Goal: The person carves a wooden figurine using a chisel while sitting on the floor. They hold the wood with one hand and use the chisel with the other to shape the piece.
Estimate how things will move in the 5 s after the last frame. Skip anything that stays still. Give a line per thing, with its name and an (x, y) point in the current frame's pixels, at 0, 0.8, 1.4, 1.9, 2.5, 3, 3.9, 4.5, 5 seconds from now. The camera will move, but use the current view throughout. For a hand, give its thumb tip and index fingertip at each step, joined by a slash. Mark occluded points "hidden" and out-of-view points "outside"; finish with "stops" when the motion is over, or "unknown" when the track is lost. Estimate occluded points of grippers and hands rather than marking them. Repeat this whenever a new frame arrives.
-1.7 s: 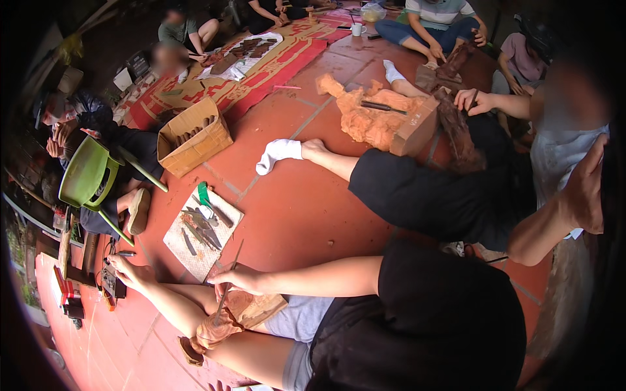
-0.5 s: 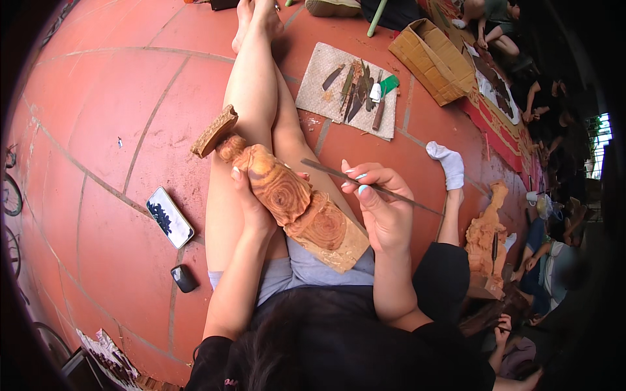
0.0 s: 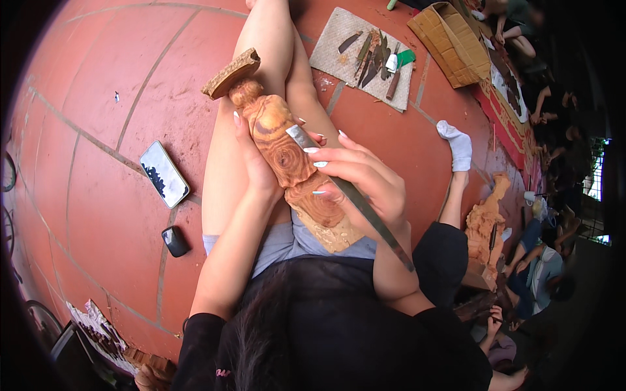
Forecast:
carved wooden figurine: (291, 164) (318, 177) (334, 176) (323, 180) (317, 181) (296, 183) (272, 204) stops
long flat metal chisel: (354, 196) (387, 236) (413, 181) (390, 213) (375, 231) (345, 224) (327, 239) (336, 265) (345, 266)
left hand: (228, 117)/(297, 117) (243, 129)/(311, 131) (248, 122)/(308, 115) (248, 127)/(314, 126) (249, 127)/(314, 129) (237, 132)/(302, 132) (221, 147)/(287, 143) stops
right hand: (319, 192)/(328, 167) (360, 232)/(362, 215) (384, 165)/(377, 156) (359, 205)/(363, 189) (351, 220)/(355, 208) (324, 212)/(330, 202) (305, 228)/(311, 219) (317, 246)/(313, 239) (320, 241)/(320, 236)

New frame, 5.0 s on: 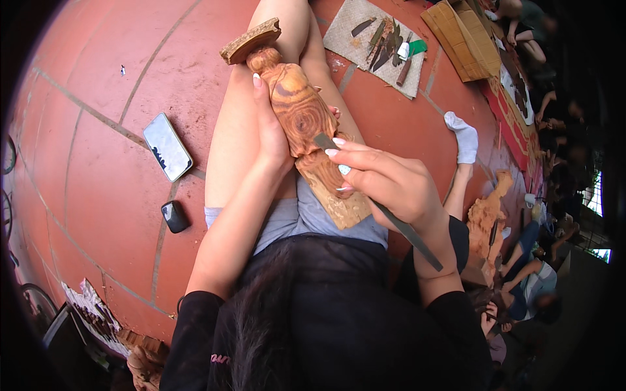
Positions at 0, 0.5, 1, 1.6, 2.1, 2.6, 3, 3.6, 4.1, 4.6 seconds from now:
carved wooden figurine: (307, 129) (312, 129) (309, 134) (310, 130) (322, 124) (328, 121) (322, 120) (321, 122) (315, 127) (307, 131)
long flat metal chisel: (379, 206) (382, 178) (369, 190) (405, 153) (413, 144) (413, 151) (394, 170) (386, 174) (381, 178) (368, 179)
left hand: (249, 80)/(315, 91) (249, 84)/(310, 87) (253, 88)/(316, 95) (251, 87)/(312, 91) (267, 91)/(314, 83) (285, 91)/(320, 83) (290, 88)/(311, 83) (300, 89)/(315, 89) (293, 94)/(307, 93) (288, 100)/(301, 99)
right hand: (351, 179)/(354, 169) (355, 161)/(361, 154) (349, 175)/(356, 171) (383, 144)/(378, 127) (387, 129)/(375, 133) (377, 132)/(375, 135) (352, 138)/(357, 139) (343, 137)/(347, 143) (335, 139)/(343, 154) (329, 145)/(334, 159)

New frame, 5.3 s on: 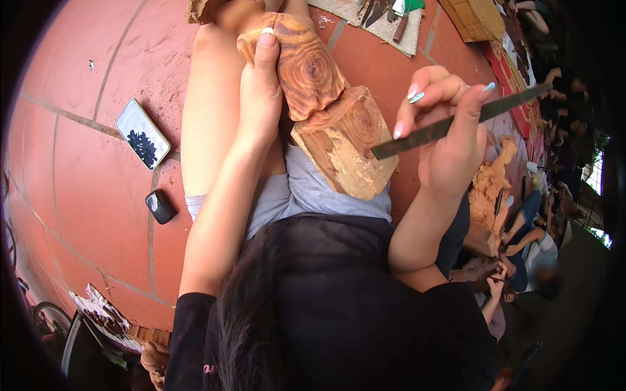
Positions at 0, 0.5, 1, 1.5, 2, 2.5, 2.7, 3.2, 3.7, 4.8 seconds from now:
carved wooden figurine: (313, 86) (321, 50) (325, 48) (341, 53) (343, 58) (343, 62) (341, 59) (349, 51) (342, 52) (341, 54)
long flat metal chisel: (460, 121) (444, 54) (404, 64) (416, 87) (419, 106) (415, 114) (410, 107) (421, 95) (400, 102) (426, 54)
left hand: (262, 30)/(293, 31) (279, 5)/(301, 11) (290, 3)/(306, 10) (314, 13)/(322, 16) (322, 19)/(323, 22) (326, 24)/(324, 25) (327, 22)/(324, 23) (336, 14)/(334, 18) (332, 14)/(331, 20) (327, 17)/(327, 22)
right hand: (483, 89)/(420, 89) (484, 86)/(416, 37) (423, 55)/(384, 53) (390, 91)/(392, 62) (386, 102)/(393, 70) (391, 106)/(392, 81) (392, 103)/(393, 78) (397, 90)/(397, 71) (383, 87)/(379, 73) (427, 50)/(405, 39)

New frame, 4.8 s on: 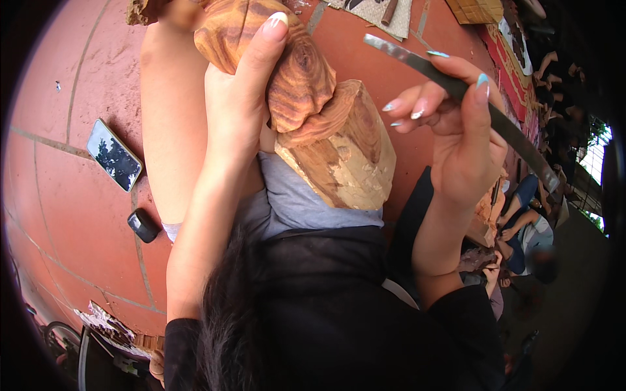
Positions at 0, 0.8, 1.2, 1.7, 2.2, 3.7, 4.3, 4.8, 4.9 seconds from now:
carved wooden figurine: (297, 84) (304, 88) (308, 85) (317, 86) (333, 90) (301, 101) (302, 112) (295, 108) (296, 116)
long flat metal chisel: (469, 100) (448, 103) (456, 105) (457, 99) (464, 103) (390, 208) (395, 219) (390, 217) (396, 229)
left hand: (257, 20)/(272, 21) (253, 32)/(278, 30) (258, 31)/(284, 28) (273, 32)/(300, 33) (284, 40)/(324, 37) (249, 44)/(291, 38) (252, 56)/(294, 47) (242, 53)/(287, 45) (238, 59)/(287, 48)
right hand: (474, 94)/(427, 56) (377, 88)/(366, 91) (390, 85)/(372, 94) (391, 85)/(376, 94) (398, 91)/(383, 98) (339, 160)/(365, 179) (343, 171)/(368, 188) (334, 168)/(362, 187) (335, 175)/(362, 194)

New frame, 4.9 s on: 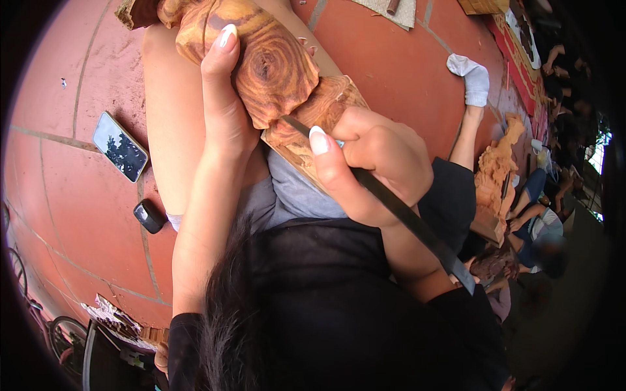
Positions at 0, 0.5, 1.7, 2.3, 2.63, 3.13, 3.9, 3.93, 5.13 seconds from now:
carved wooden figurine: (276, 80) (271, 76) (259, 77) (266, 84) (258, 70) (251, 92) (257, 57) (255, 58) (231, 87)
long flat metal chisel: (383, 195) (383, 190) (376, 186) (390, 195) (378, 178) (378, 203) (431, 181) (428, 176) (425, 138)
left hand: (211, 24)/(268, 18) (172, 41)/(263, 13) (162, 54)/(254, 23) (158, 57)/(258, 20) (157, 41)/(261, 10) (137, 71)/(255, 24) (219, 19)/(223, 1) (224, 21)/(224, 3) (203, 55)/(220, 36)
right hand: (310, 132)/(342, 152) (310, 130)/(337, 146) (302, 132)/(334, 157) (308, 135)/(340, 162) (303, 123)/(336, 148) (300, 146)/(336, 175) (362, 110)/(407, 134) (360, 109)/(402, 131) (294, 138)/(317, 80)

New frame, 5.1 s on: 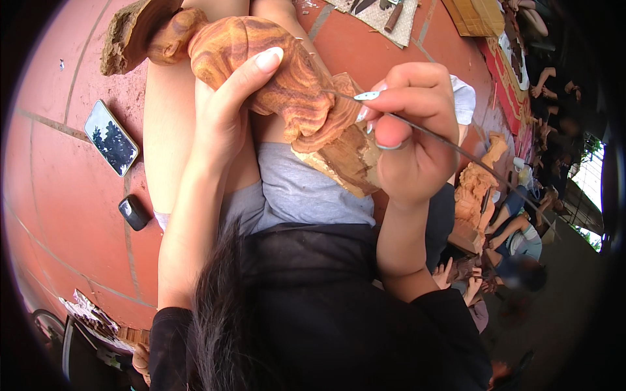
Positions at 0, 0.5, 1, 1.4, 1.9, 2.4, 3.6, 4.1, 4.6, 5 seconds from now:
carved wooden figurine: (284, 86) (263, 84) (277, 84) (282, 80) (287, 100) (280, 108) (282, 112) (271, 107) (253, 121) (250, 120)
long flat metal chisel: (445, 142) (434, 122) (459, 121) (468, 118) (466, 145) (463, 174) (458, 184) (446, 167) (465, 157) (454, 174)
left hand: (269, 52)/(276, 39) (252, 47)/(256, 42) (263, 44)/(272, 41) (266, 41)/(274, 35) (247, 72)/(267, 47) (230, 88)/(269, 47) (234, 91)/(272, 50) (227, 83)/(245, 47) (204, 133)/(236, 42) (209, 129)/(234, 44)
right hand: (359, 134)/(373, 95) (343, 93)/(339, 87) (359, 95)/(352, 89) (355, 86)/(355, 78) (355, 127)/(358, 119) (347, 157)/(351, 143) (346, 160)/(350, 147) (336, 155)/(341, 135) (478, 209)/(496, 68) (504, 200)/(441, 162)

